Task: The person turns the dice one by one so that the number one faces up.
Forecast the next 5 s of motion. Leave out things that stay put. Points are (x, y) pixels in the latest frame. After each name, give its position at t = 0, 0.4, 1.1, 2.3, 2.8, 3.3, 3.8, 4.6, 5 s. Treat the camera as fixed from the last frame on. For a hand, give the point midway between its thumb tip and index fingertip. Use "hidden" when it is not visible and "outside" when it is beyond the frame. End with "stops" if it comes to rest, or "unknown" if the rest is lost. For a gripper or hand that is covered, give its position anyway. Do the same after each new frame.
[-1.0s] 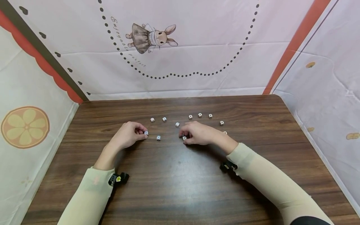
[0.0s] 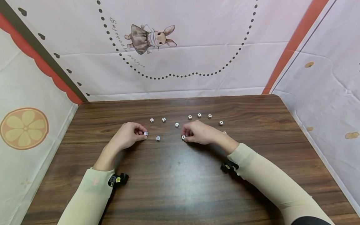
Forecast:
right hand: (182, 138) (183, 139) (183, 137) (207, 120) (216, 119) (223, 119) (226, 120) (220, 123) (220, 124)

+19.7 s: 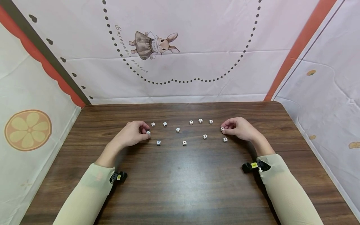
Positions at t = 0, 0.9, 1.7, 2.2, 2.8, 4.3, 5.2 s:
left hand: (146, 133) (146, 134) (145, 135) (145, 136) (143, 129) (150, 126) (148, 126)

